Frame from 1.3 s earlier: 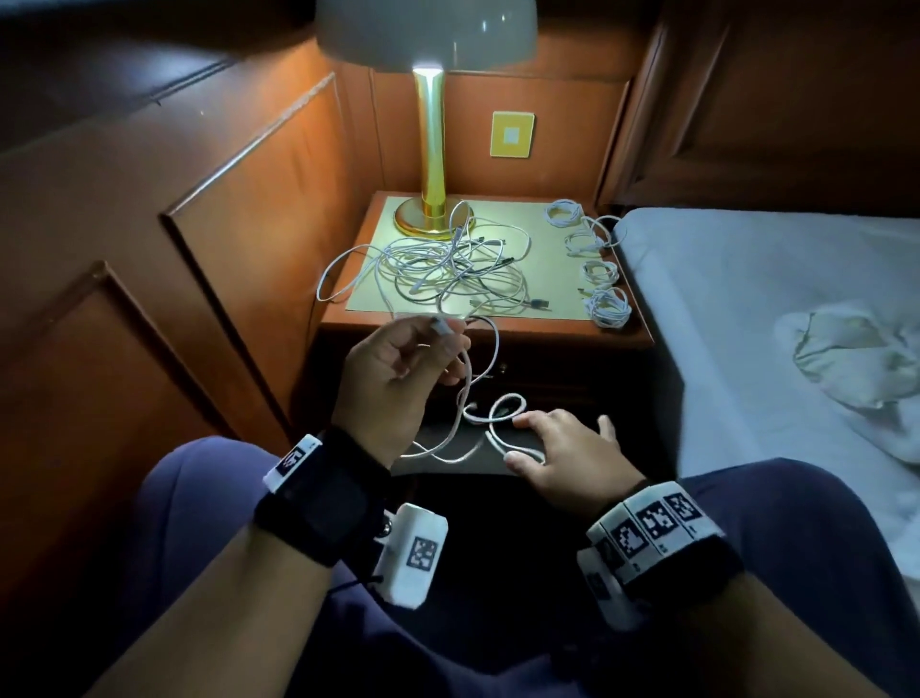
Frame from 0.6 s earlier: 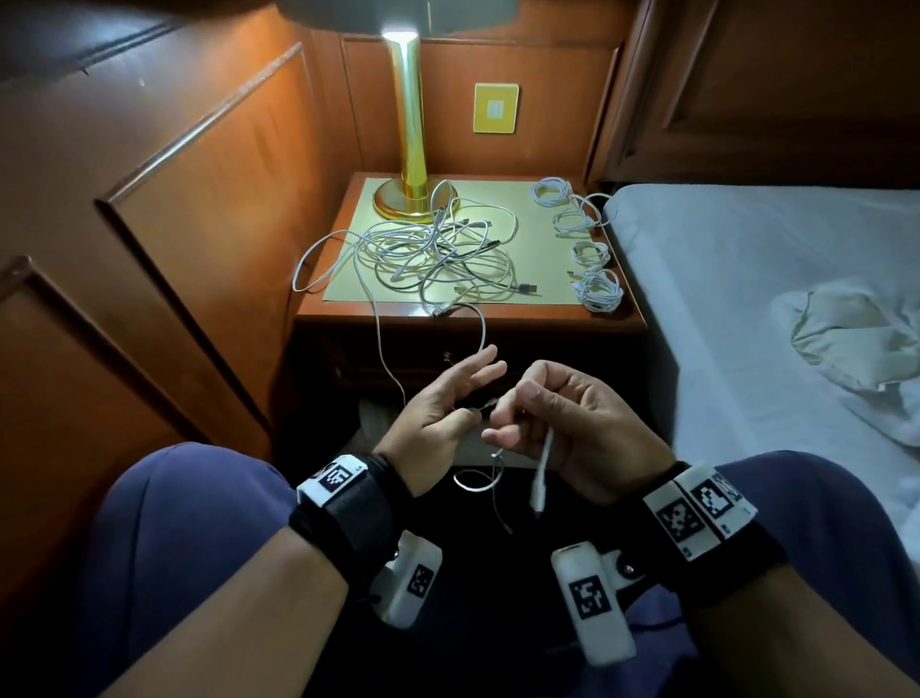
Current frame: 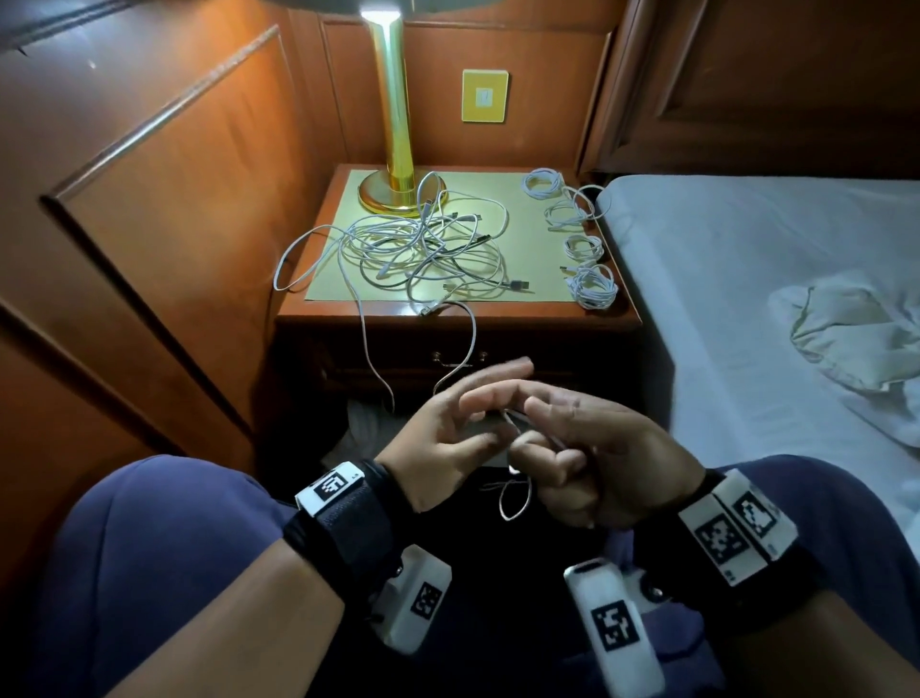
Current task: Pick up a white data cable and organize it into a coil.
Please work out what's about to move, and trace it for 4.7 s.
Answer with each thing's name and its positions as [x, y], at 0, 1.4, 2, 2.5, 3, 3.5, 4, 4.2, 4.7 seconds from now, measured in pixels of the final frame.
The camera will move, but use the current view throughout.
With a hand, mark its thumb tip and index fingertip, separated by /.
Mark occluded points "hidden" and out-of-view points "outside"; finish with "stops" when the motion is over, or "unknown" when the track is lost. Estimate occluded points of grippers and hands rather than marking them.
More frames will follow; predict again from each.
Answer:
white data cable: [513, 468] [486, 398] [487, 416] [475, 405] [541, 345] [527, 374] [502, 393] [504, 393] [489, 422]
left hand: [509, 432]/[526, 385] [474, 385]/[467, 370] [473, 380]/[480, 386] [461, 375]/[469, 373] [398, 348]/[393, 362] [479, 410]/[471, 416] [495, 412]/[490, 416] [502, 422]/[476, 424] [475, 391]/[468, 367]
right hand: [529, 400]/[469, 403] [507, 409]/[497, 419] [509, 395]/[537, 382] [508, 393]/[492, 410] [596, 339]/[573, 350] [549, 364]/[530, 376] [525, 387]/[516, 412] [528, 385]/[518, 408] [511, 388]/[509, 428]

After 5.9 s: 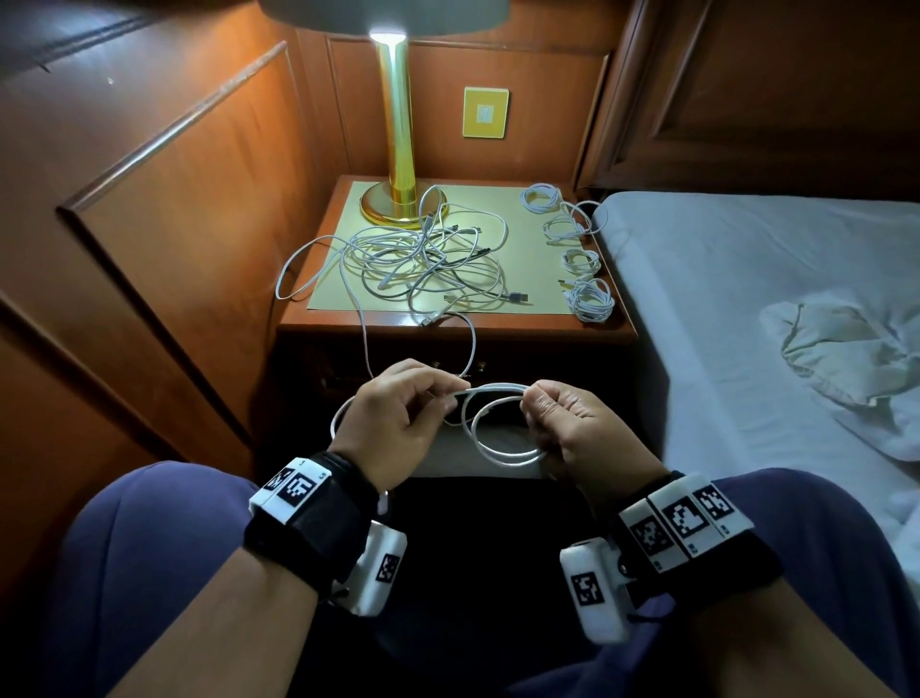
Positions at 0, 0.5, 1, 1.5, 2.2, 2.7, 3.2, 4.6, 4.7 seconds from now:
white data cable: [500, 422] [490, 423] [492, 414] [497, 403] [500, 398] [513, 396] [528, 380] [500, 411] [497, 417]
left hand: [452, 396]/[463, 386] [456, 387]/[469, 392] [468, 394]/[489, 387] [484, 406]/[456, 399] [481, 420]/[458, 396] [487, 412]/[486, 402] [477, 387]/[454, 416] [487, 402]/[487, 406] [488, 399]/[479, 402]
right hand: [525, 389]/[534, 422] [509, 395]/[524, 433] [509, 385]/[503, 418] [517, 381]/[520, 418] [524, 376]/[522, 412] [536, 372]/[532, 402] [558, 343]/[557, 374] [516, 386]/[511, 418] [514, 384]/[509, 423]

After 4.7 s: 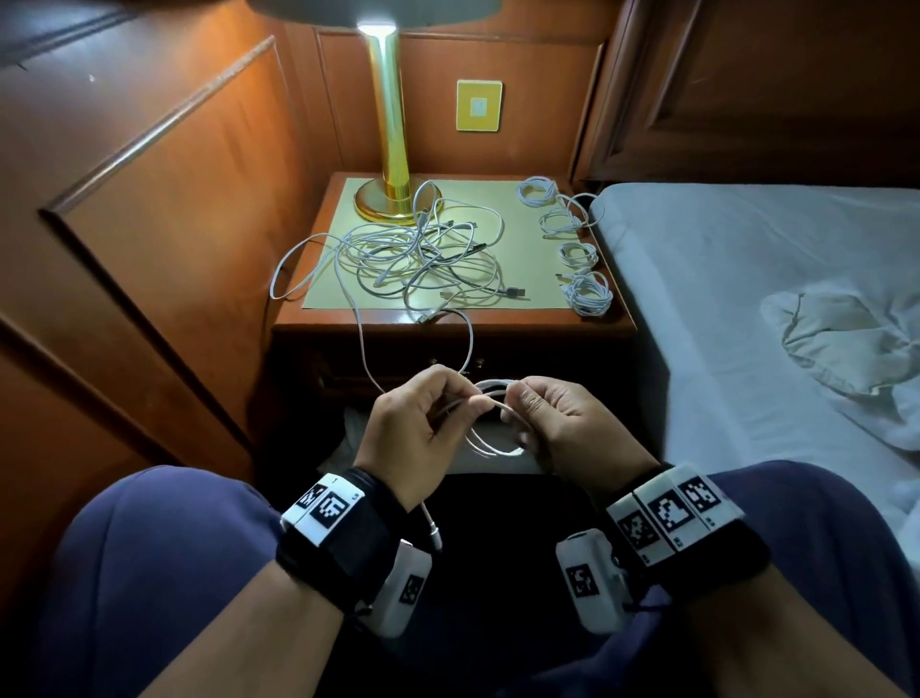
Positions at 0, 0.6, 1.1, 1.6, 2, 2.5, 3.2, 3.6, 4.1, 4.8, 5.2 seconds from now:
white data cable: [494, 414] [486, 417] [491, 391] [509, 375] [506, 370] [480, 383] [483, 394] [470, 385] [480, 352] [520, 231] [526, 209]
left hand: [485, 397]/[476, 400] [459, 370]/[478, 397] [463, 385]/[478, 356] [462, 377]/[473, 384] [476, 404]/[477, 405] [477, 394]/[480, 383] [467, 446]/[457, 428] [472, 415]/[460, 401] [476, 389]/[461, 338] [506, 248]/[484, 243] [513, 216]/[510, 209]
right hand: [512, 380]/[507, 421] [510, 371]/[509, 417] [512, 355]/[502, 397] [542, 346]/[544, 388] [547, 349]/[537, 374] [524, 361]/[513, 390] [510, 360]/[494, 386] [506, 360]/[499, 386] [512, 336]/[510, 351] [551, 242]/[542, 255] [548, 218]/[538, 226]

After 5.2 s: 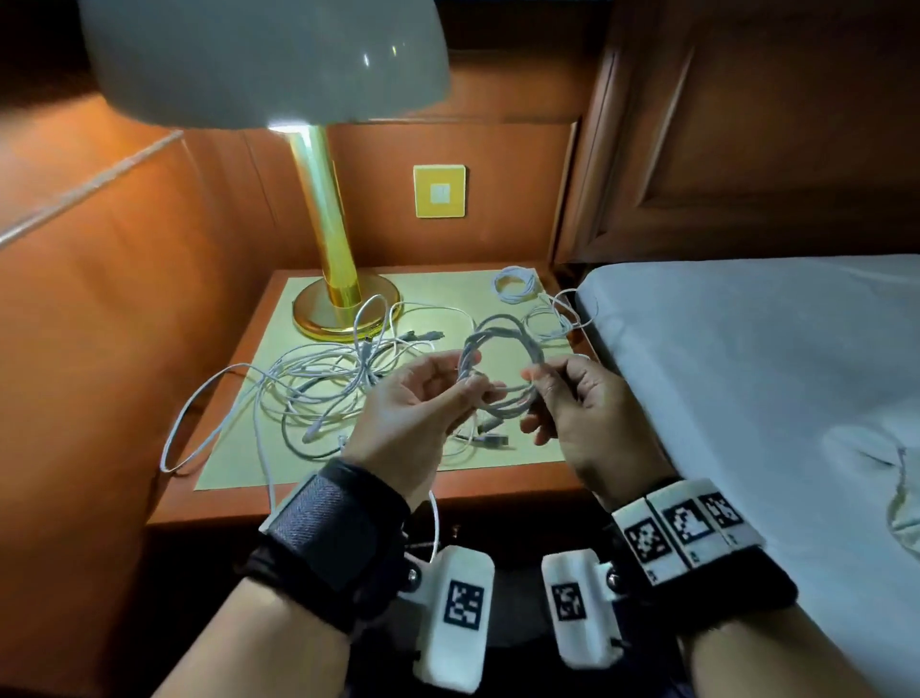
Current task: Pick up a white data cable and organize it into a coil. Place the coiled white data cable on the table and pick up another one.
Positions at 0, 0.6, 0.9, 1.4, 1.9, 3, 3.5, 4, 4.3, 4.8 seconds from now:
white data cable: [502, 366] [485, 369] [511, 389] [552, 427] [520, 433] [461, 423] [467, 429] stops
white data cable: hidden hidden hidden hidden hidden [233, 426] [233, 438] [235, 475] [237, 463] [240, 501]
left hand: [483, 378]/[478, 358] [465, 379]/[471, 347] [491, 399]/[490, 367] [500, 454]/[504, 434] [431, 475]/[432, 445] [273, 498]/[281, 485] [244, 512]/[244, 511] [238, 482]/[233, 465] [221, 489]/[256, 456] [233, 475]/[243, 454]
right hand: [535, 365]/[521, 377] [517, 372]/[506, 390] [545, 392]/[535, 411] [587, 418]/[574, 427] [542, 408]/[547, 405] [445, 442]/[457, 455] [287, 516]/[298, 501] [222, 553]/[241, 535] [234, 459]/[237, 490] [247, 515]/[276, 502]

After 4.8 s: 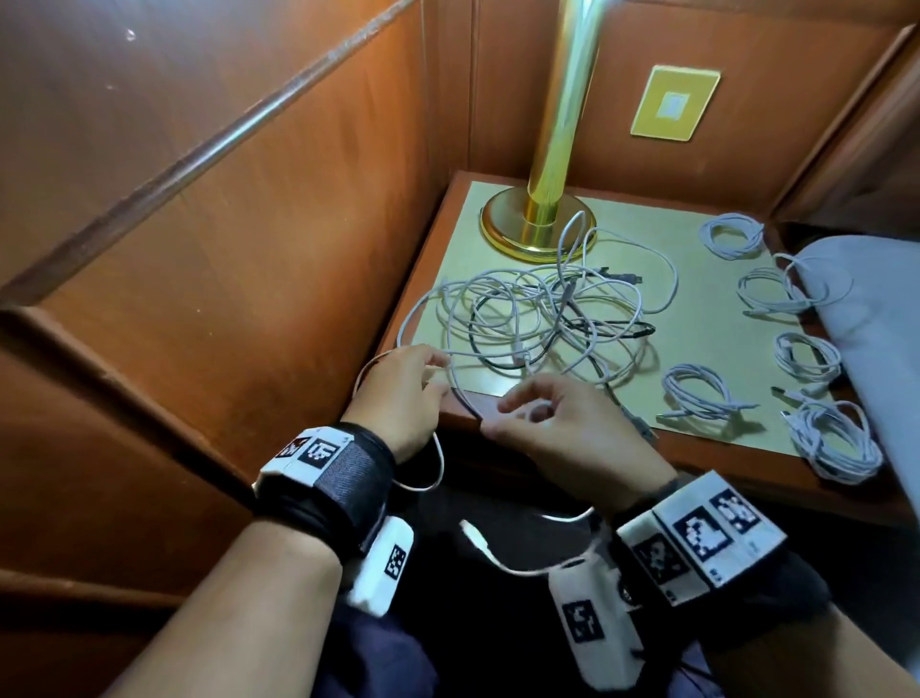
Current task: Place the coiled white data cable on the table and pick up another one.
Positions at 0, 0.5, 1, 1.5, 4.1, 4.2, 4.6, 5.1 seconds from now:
white data cable: [471, 406] [495, 420] [492, 429] [465, 393] hidden hidden hidden [824, 351]
left hand: [442, 375]/[448, 357] [439, 389]/[448, 364] [434, 390]/[435, 350] [416, 382]/[440, 351] unknown
right hand: [481, 421]/[502, 416] [514, 478]/[538, 469] [510, 503]/[547, 502] [480, 426]/[480, 410] unknown

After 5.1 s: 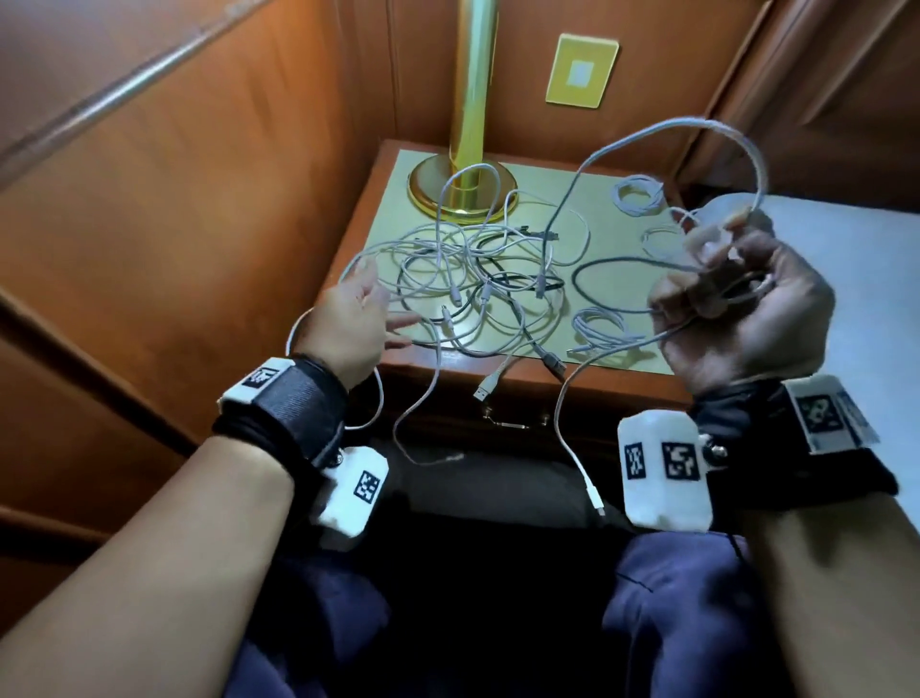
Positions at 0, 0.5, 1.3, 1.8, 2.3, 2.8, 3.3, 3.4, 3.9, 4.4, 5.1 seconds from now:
white data cable: [668, 266] [596, 436] outside [644, 553] [644, 652] outside [580, 686] [590, 680] [578, 626] [576, 659] [605, 669]
left hand: [380, 282]/[368, 253] [472, 352]/[474, 271] [552, 678]/[579, 691] [481, 548]/[450, 582] [581, 649]/[599, 647] outside/[664, 626] [571, 622]/[573, 653] [563, 616]/[569, 639] [540, 579]/[561, 569] [554, 613]/[572, 599] [564, 610]/[585, 596]
right hand: [764, 228]/[780, 225] [636, 360]/[625, 361] [637, 688]/[587, 632] [866, 619]/[904, 689] [668, 624]/[663, 676] outside outside [615, 674]/[663, 683] [623, 650]/[612, 614] [635, 657]/[599, 658] [665, 635]/[631, 665]

